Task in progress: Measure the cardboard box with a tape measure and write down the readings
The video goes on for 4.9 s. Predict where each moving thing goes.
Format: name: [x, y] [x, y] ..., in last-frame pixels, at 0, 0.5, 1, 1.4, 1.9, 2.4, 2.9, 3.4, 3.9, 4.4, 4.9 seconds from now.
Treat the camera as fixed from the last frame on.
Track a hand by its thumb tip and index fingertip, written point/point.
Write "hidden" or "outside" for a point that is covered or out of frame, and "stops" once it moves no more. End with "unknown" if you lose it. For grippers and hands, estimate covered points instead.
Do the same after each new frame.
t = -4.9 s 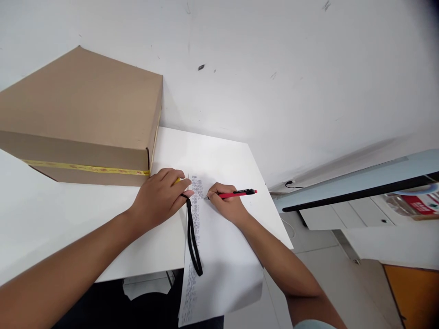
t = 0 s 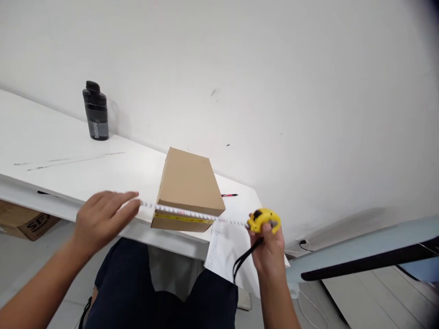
brown cardboard box with yellow tape: [187, 190] [187, 190] [187, 190] [187, 190] [191, 182] [189, 182] [193, 183] [193, 183] [192, 182] [181, 186] [169, 188]
yellow tape measure with black strap: [265, 221] [249, 194] [236, 197] [233, 194] [233, 194] [233, 194] [232, 203] [227, 247] [232, 243] [251, 247] [235, 237]
left hand: [134, 209]/[138, 208] [134, 177]/[148, 180] [138, 181]/[149, 185] [158, 190]/[164, 174] [161, 188]/[165, 175] [157, 186]/[164, 176] [163, 195]/[172, 192] [209, 258]/[212, 235] [225, 204]/[215, 184] [157, 209]/[175, 192] [124, 185]/[126, 169]
right hand: [261, 224]/[260, 217] [246, 194]/[246, 191] [233, 200]/[235, 192] [229, 197]/[231, 188] [228, 198]/[230, 188] [229, 198]/[230, 188] [223, 213]/[233, 200] [223, 256]/[230, 237] [232, 246]/[233, 237] [249, 249]/[253, 240] [233, 239]/[236, 229]

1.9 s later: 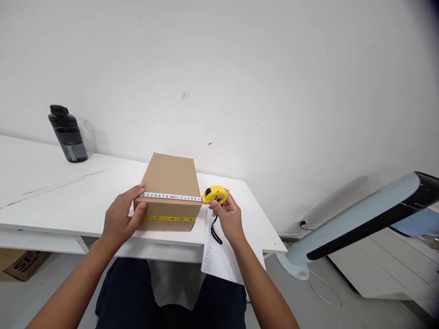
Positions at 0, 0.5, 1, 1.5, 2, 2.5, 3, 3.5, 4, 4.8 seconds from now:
brown cardboard box with yellow tape: [169, 192] [169, 192] [174, 191] [174, 191] [174, 191] [161, 197] [154, 200] [176, 206] [173, 203] [173, 203]
yellow tape measure with black strap: [215, 195] [215, 195] [213, 206] [215, 250] [222, 244] [242, 244] [224, 238] [237, 236] [231, 256] [240, 222]
left hand: [142, 203]/[144, 189] [137, 203]/[143, 191] [142, 211]/[150, 207] [197, 266]/[196, 242] [211, 205]/[199, 188] [138, 227]/[154, 205] [102, 208]/[102, 191] [153, 231]/[150, 203] [189, 258]/[196, 256] [113, 202]/[122, 193]
right hand: [211, 200]/[213, 189] [212, 200]/[213, 189] [205, 218]/[214, 201] [211, 261]/[217, 239] [221, 247]/[223, 238] [240, 246]/[244, 236] [222, 241]/[225, 228] [238, 238]/[238, 230] [233, 266]/[236, 245] [236, 229]/[243, 213]

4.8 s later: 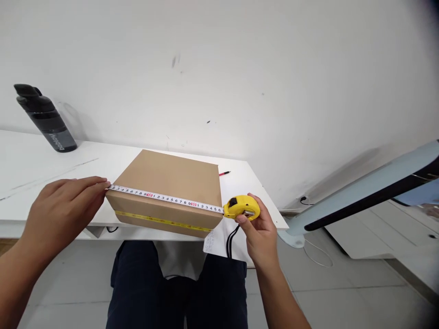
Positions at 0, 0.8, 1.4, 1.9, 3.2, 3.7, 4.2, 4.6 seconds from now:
brown cardboard box with yellow tape: [168, 193] [168, 193] [168, 193] [168, 193] [166, 186] [169, 198] [177, 198] [175, 193]
yellow tape measure with black strap: [242, 207] [241, 207] [245, 256] [233, 267] [245, 232] [222, 282] [226, 243] [230, 243]
left hand: [101, 195]/[110, 184] [113, 195]/[117, 177] [154, 269]/[155, 268] [227, 288]/[215, 283] [105, 196]/[108, 192] [129, 161]/[125, 148] [165, 227]/[172, 200] [183, 270]/[183, 259]
right hand: [237, 214]/[245, 196] [236, 213]/[245, 195] [249, 262]/[244, 234] [234, 276]/[231, 250] [252, 223]/[225, 201] [233, 280]/[207, 228] [230, 239]/[218, 210] [238, 256]/[235, 214]

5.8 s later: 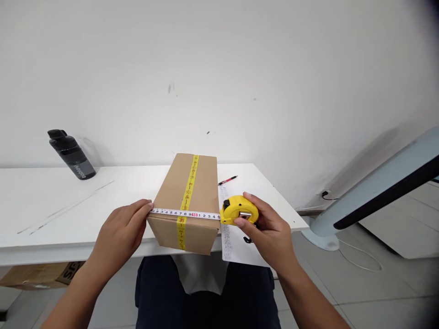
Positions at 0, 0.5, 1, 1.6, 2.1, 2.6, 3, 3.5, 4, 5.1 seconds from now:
yellow tape measure with black strap: [239, 210] [240, 211] [240, 210] [222, 186] [227, 264] [238, 216] [220, 171] [219, 180] stops
red and black pen: [228, 180] [228, 180] [228, 180] [228, 180] [228, 180] [228, 180] [228, 180] [229, 172] [248, 170] [245, 190]
left hand: [142, 218]/[152, 204] [145, 221]/[151, 202] [141, 219]/[150, 204] [140, 210]/[139, 202] [212, 278]/[212, 269] [239, 215]/[238, 218] [219, 168]/[221, 174] [214, 176]/[224, 179] stops
right hand: [234, 218]/[238, 197] [235, 222]/[243, 198] [235, 220]/[242, 198] [222, 195]/[228, 173] [225, 277]/[229, 247] [264, 234]/[253, 218] [258, 191]/[250, 186] [242, 176]/[239, 177] [247, 170]/[249, 169] [230, 189]/[236, 197]

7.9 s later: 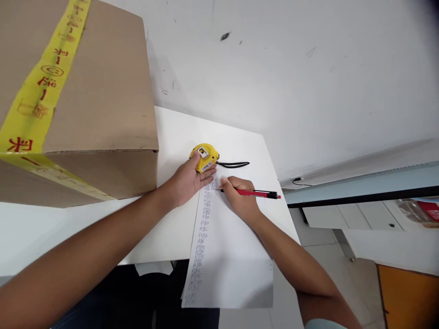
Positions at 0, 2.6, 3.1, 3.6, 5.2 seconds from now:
brown cardboard box with yellow tape: [74, 102] [74, 102] [85, 142] [84, 145] [109, 239]
yellow tape measure with black strap: [204, 157] hidden hidden [238, 305] hidden

